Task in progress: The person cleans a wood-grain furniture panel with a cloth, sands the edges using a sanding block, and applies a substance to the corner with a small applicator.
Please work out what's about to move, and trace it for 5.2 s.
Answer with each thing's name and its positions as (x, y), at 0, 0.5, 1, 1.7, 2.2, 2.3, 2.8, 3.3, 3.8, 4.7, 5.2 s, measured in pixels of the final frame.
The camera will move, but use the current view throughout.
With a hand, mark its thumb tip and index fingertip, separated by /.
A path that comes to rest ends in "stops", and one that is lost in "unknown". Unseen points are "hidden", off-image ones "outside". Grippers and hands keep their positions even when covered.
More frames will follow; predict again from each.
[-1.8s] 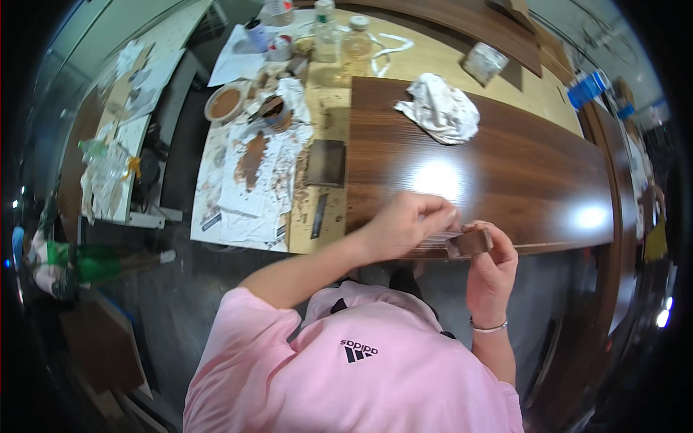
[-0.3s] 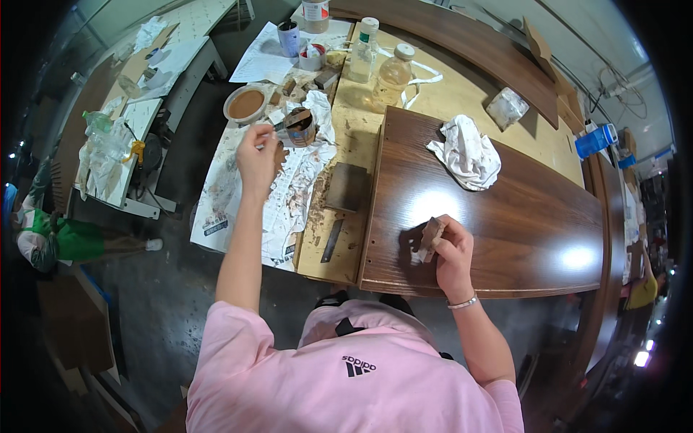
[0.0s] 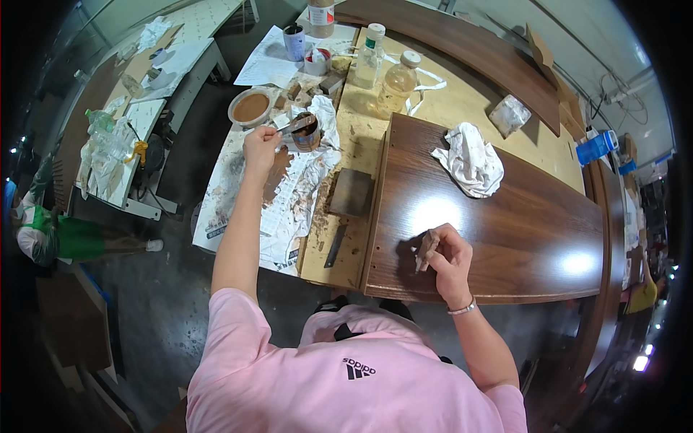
small brown-stained sanding block: (427, 250) (425, 250) (426, 251) (426, 250) (427, 249) (427, 248) (427, 247) (427, 247) (426, 249) (374, 248) (292, 198)
thin metal spatula applicator: (295, 126) (300, 123) (299, 126) (284, 128) (264, 157) (265, 158) (264, 159) (260, 166) (287, 123) (293, 120) (293, 120)
left hand: (278, 133)/(276, 134) (295, 125)/(295, 124) (286, 122)/(288, 123) (262, 131)/(263, 132) (247, 152)/(245, 150) (248, 153)/(246, 152) (247, 155)/(245, 154) (240, 161)/(240, 157) (265, 126)/(267, 126) (352, 239)/(362, 240) (292, 211)/(287, 189)
right hand: (427, 251)/(429, 245) (426, 253)/(429, 245) (426, 253)/(428, 245) (427, 252)/(430, 244) (428, 250)/(430, 244) (428, 250)/(430, 244) (429, 249)/(429, 241) (428, 249)/(429, 241) (427, 250)/(429, 242) (389, 258)/(381, 240) (447, 199)/(455, 181)

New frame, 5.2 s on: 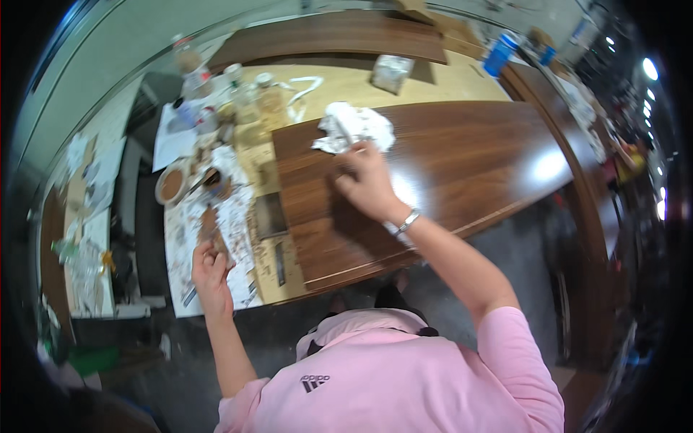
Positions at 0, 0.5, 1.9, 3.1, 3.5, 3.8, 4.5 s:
white cloth: (355, 128) (375, 143) (390, 147) stops
small brown-stained sanding block: (218, 247) (204, 254) (209, 242) (203, 244) (245, 214) (257, 162) (283, 251)
left hand: (222, 257)/(211, 242) (208, 260)/(200, 251) (210, 249)/(206, 244) (205, 248)/(198, 243) (247, 219)/(242, 203) (256, 173)/(256, 154) (275, 258)/(280, 241)
right hand: (341, 179)/(339, 160) (373, 147)/(381, 138) (386, 151)/(396, 144) stops

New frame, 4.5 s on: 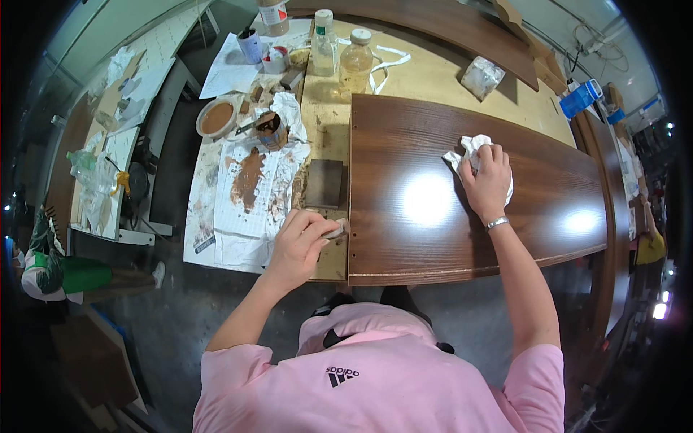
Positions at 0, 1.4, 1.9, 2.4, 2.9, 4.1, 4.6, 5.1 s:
white cloth: (474, 159) (448, 200) (436, 206) (354, 128) (334, 293) (325, 117) (370, 228) (350, 207)
small brown-stained sanding block: (335, 228) (450, 259) (484, 221) stops
left hand: (323, 232)/(335, 216) (436, 255)/(445, 250) (431, 223)/(439, 202) (340, 127)/(342, 110) (306, 280)/(329, 273) (334, 108)/(342, 96) (357, 237)/(379, 230) (334, 216)/(355, 213)
right hand: (466, 161)/(479, 154) (457, 271)/(445, 244) (485, 219)/(490, 213) (481, 225)/(487, 218) (481, 224)/(488, 218) (480, 222)/(486, 216) (479, 224)/(486, 218) (476, 226)/(483, 220)

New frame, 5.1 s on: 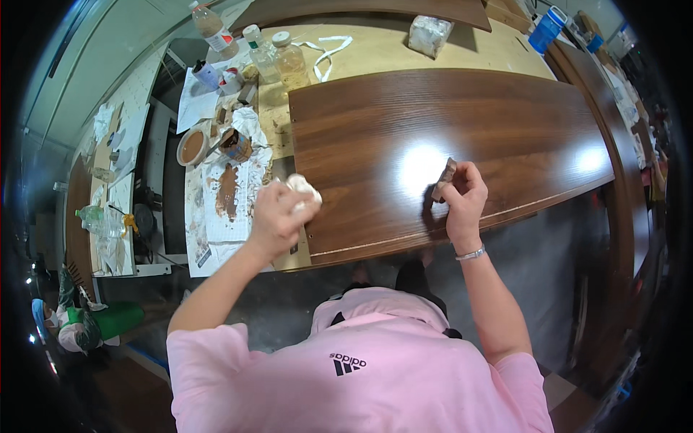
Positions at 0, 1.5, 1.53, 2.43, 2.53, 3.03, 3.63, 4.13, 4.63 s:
white cloth: (302, 194) (294, 222) (293, 224) (289, 165) (285, 155) (287, 138) (286, 96) (298, 135) (303, 127)
small brown-stained sanding block: (444, 180) (438, 177) (438, 177) (441, 177) (440, 177) (440, 182) (435, 181) (440, 171) (335, 262)
left hand: (296, 206)/(313, 199) (291, 243)/(298, 215) (286, 242)/(290, 217) (305, 153)/(293, 144) (302, 135)/(290, 126) (302, 115)/(293, 108) (308, 99)/(309, 94) (333, 127)/(333, 109) (348, 123)/(343, 106)
right hand: (440, 183)/(446, 175) (434, 180)/(441, 173) (434, 180)/(442, 173) (438, 179)/(442, 170) (438, 179)/(443, 171) (436, 185)/(443, 177) (430, 186)/(438, 177) (436, 175)/(441, 166) (342, 275)/(343, 257)

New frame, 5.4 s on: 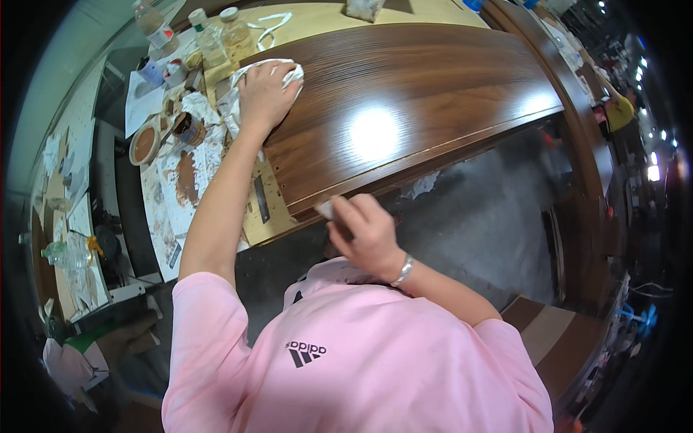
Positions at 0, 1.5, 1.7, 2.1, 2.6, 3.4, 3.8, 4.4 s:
white cloth: (260, 90) (312, 98) (385, 87) (391, 87) (459, 110) (529, 96) (448, 130) (312, 224)
small brown-stained sanding block: (327, 211) (514, 133) (483, 140) (540, 124) (567, 123) (528, 237) (550, 129) (508, 91)
left hand: (298, 83)/(292, 67) (347, 101)/(349, 79) (406, 98)/(411, 78) (405, 97)/(408, 77) (467, 140)/(475, 116) (539, 116)/(552, 112) (458, 150)/(472, 138) (311, 222)/(298, 199)
right hand: (337, 222)/(338, 199) (515, 136)/(520, 128) (509, 139)/(515, 128) (541, 123)/(546, 117) (560, 125)/(563, 123) (537, 233)/(540, 230) (555, 131)/(556, 127) (506, 89)/(501, 84)

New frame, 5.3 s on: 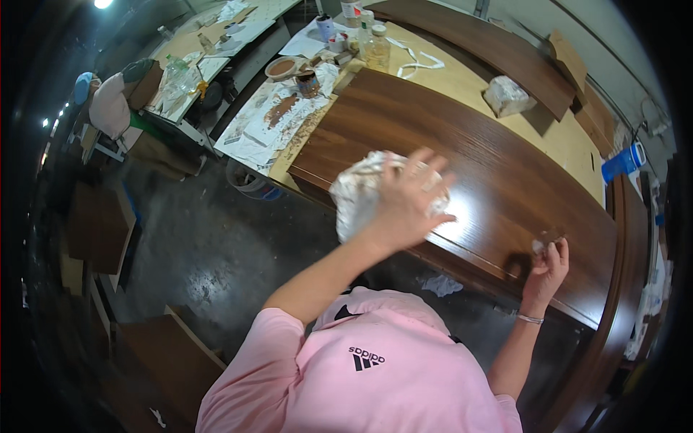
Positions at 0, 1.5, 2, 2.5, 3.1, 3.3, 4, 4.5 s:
white cloth: (374, 193) (484, 267) (458, 232) (492, 247) (577, 315) (593, 312) (573, 257) (571, 218)
small brown-stained sanding block: (545, 244) (270, 135) (270, 135) hidden hidden hidden hidden hidden
left hand: (448, 217)/(451, 176) (392, 137)/(392, 131) (439, 148)/(445, 134) (434, 155)/(443, 141) (419, 144)/(431, 135) (408, 137)/(420, 128) (390, 135)/(406, 122) (394, 139)/(409, 126)
right hand: (552, 244)/(555, 231) (498, 266)/(508, 255) (449, 229)/(464, 204) (503, 236)/(516, 223) (589, 300)/(598, 294) (602, 302)/(609, 294) (569, 242)/(583, 226) (566, 206)/(578, 194)

